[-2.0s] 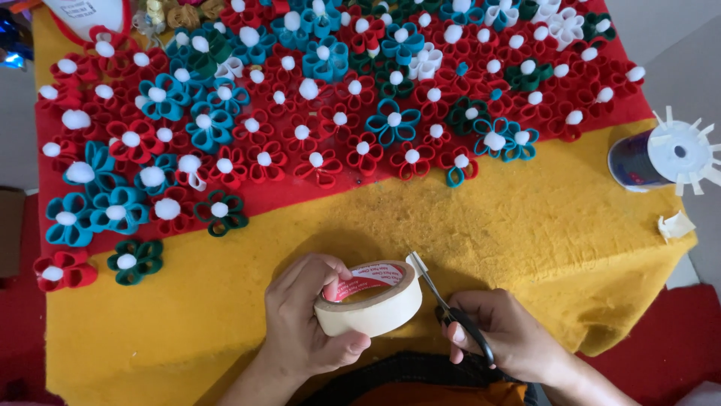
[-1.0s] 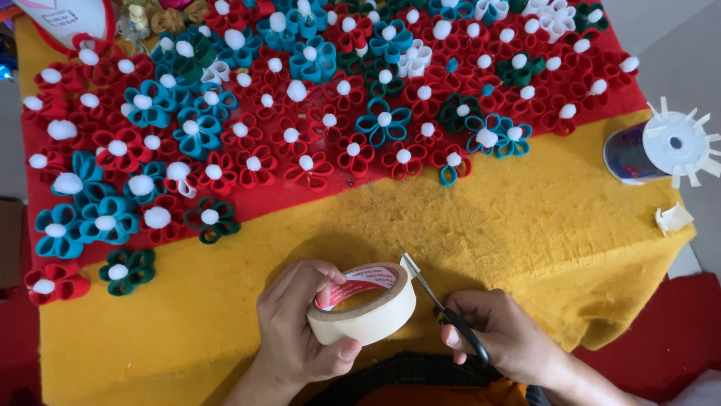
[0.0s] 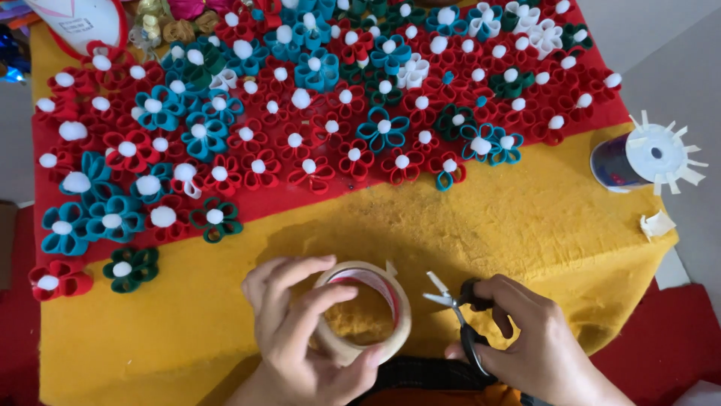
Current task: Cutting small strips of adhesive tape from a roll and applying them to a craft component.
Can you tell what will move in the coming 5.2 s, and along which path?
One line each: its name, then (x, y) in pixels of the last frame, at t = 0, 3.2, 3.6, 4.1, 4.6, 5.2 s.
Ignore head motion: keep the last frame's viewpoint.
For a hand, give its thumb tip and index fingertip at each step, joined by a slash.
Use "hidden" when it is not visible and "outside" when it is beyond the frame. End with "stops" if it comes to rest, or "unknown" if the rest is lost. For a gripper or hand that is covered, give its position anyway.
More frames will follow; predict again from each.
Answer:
roll of cream adhesive tape: (360, 311) (364, 318) (362, 319) (365, 315) (365, 311) (366, 325)
black-handled scissors: (461, 311) (469, 261) (469, 261) (469, 261) (469, 261) (499, 281)
small strip of tape: (436, 281) (681, 128) (659, 132) (661, 129) (666, 130) hidden
left hand: (380, 347)/(351, 294) (374, 322)/(365, 303) (374, 323)/(362, 303) (376, 321)/(362, 302) (384, 331)/(362, 301) (381, 371)/(350, 319)
right hand: (447, 354)/(468, 302) (695, 119)/(687, 123) (675, 141)/(649, 133) (655, 122)/(660, 123) (657, 170)/(653, 165) (519, 290)/(520, 249)

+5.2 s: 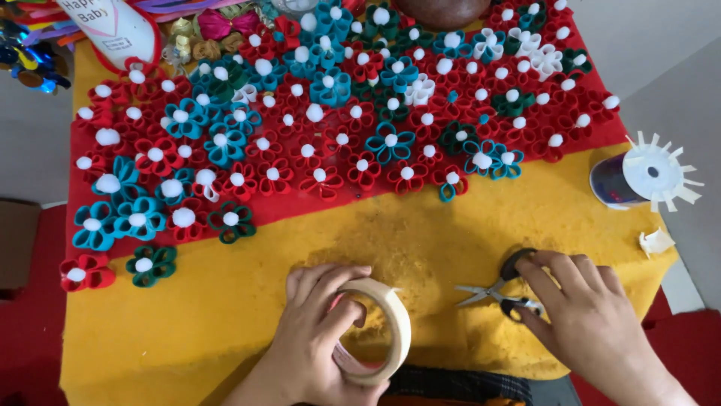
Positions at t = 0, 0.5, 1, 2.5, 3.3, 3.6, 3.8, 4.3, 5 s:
black-handled scissors: (501, 292) (498, 314) (460, 271) (453, 303) (440, 296) (441, 297) (441, 296) (447, 295) (448, 294)
left hand: (385, 376)/(356, 325) (377, 385)/(360, 319) (367, 376)/(354, 317) (368, 368)/(350, 314) (372, 371)/(350, 315) (372, 371)/(354, 310) stops
right hand: (523, 304)/(524, 264) (485, 339)/(492, 298) (417, 277)/(458, 257) (444, 352)/(485, 312) (431, 340)/(475, 309) (430, 338)/(476, 309) (430, 338)/(477, 309) (433, 335)/(485, 306) (435, 333)/(487, 308)

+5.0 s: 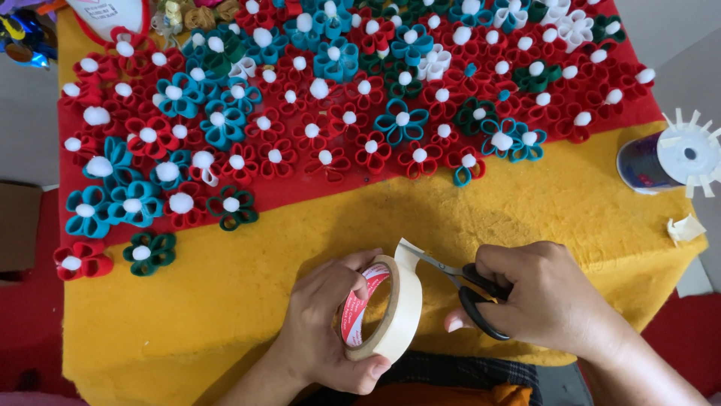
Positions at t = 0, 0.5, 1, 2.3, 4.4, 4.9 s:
roll of cream adhesive tape: (381, 308) (382, 310) (363, 282) (368, 291) stops
black-handled scissors: (462, 280) (462, 277) (472, 266) (517, 237) stops
small strip of tape: hidden hidden (435, 239) (455, 288) hidden hidden
left hand: (388, 360)/(366, 295) (388, 362)/(367, 297) (396, 325)/(360, 272) (419, 327)/(434, 295) (428, 301)/(411, 258) (430, 301)/(410, 257)
right hand: (446, 319)/(502, 293) (451, 310)/(505, 287) (455, 307)/(487, 250) (465, 327)/(461, 262) unknown

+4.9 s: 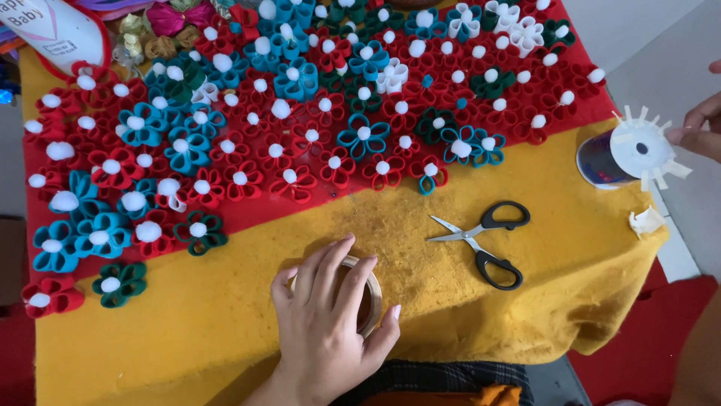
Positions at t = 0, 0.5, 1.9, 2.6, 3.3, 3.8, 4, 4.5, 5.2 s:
roll of cream adhesive tape: (337, 298) (338, 295) (371, 292) (353, 292) (357, 291) stops
black-handled scissors: (479, 238) (479, 238) (482, 236) (488, 275) (440, 261) (440, 259) (441, 260) (447, 264) (449, 269)
left hand: (395, 304)/(372, 263) (381, 319)/(369, 248) (409, 351)/(368, 282) (362, 366)/(351, 279) (371, 372)/(352, 283) (373, 376)/(355, 284) (372, 379)/(354, 283) (376, 376)/(353, 286) (379, 369)/(353, 285)

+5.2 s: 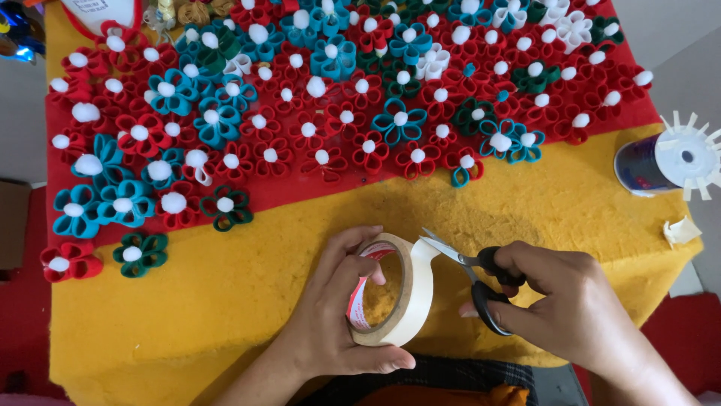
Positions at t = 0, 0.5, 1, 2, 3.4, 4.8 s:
black-handled scissors: (473, 270) (479, 281) (490, 287) (501, 250) (469, 262) (467, 258)
left hand: (408, 367)/(382, 280) (405, 356)/(381, 283) (405, 356)/(379, 283) (390, 350)/(373, 288) (401, 346)/(371, 277) (397, 347)/(370, 278)
right hand: (468, 312)/(493, 279) (481, 331)/(513, 294) (492, 330)/(521, 304) (502, 322)/(509, 242) (470, 300)/(513, 265) (470, 295)/(514, 263)

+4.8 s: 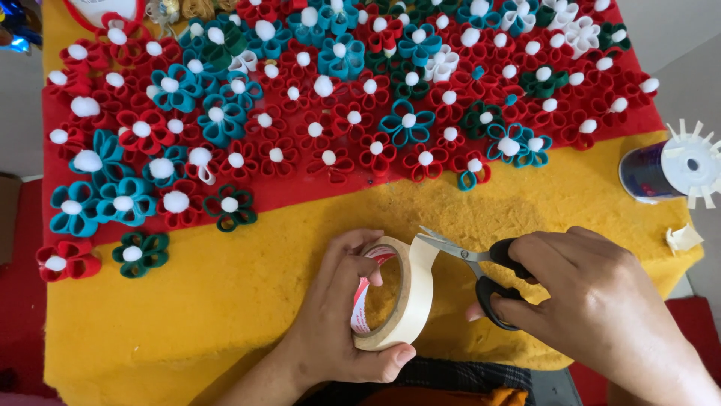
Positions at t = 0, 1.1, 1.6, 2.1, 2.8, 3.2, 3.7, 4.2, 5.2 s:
roll of cream adhesive tape: (392, 293) (386, 277) (390, 289) stops
black-handled scissors: (480, 264) (498, 249) (471, 291) (541, 248) (554, 244) stops
small strip of tape: hidden (454, 221) (421, 280) (397, 261) (419, 281) (432, 293) (456, 288) (715, 155) (697, 150)
left hand: (406, 352)/(378, 281) (435, 344)/(384, 269) (411, 285)/(416, 267) (373, 278)/(384, 265) (357, 300)/(404, 282) (370, 310)/(418, 293) (378, 298)/(417, 271) (387, 289)/(411, 266) (411, 289)/(409, 264)
right hand: (476, 300)/(521, 268) (497, 287)/(530, 235) (485, 311)/(497, 257) (565, 286)/(560, 219) (547, 276)/(569, 277) (443, 319)/(460, 267) (472, 289)/(474, 286) (719, 136)/outside (692, 139)/(706, 149)

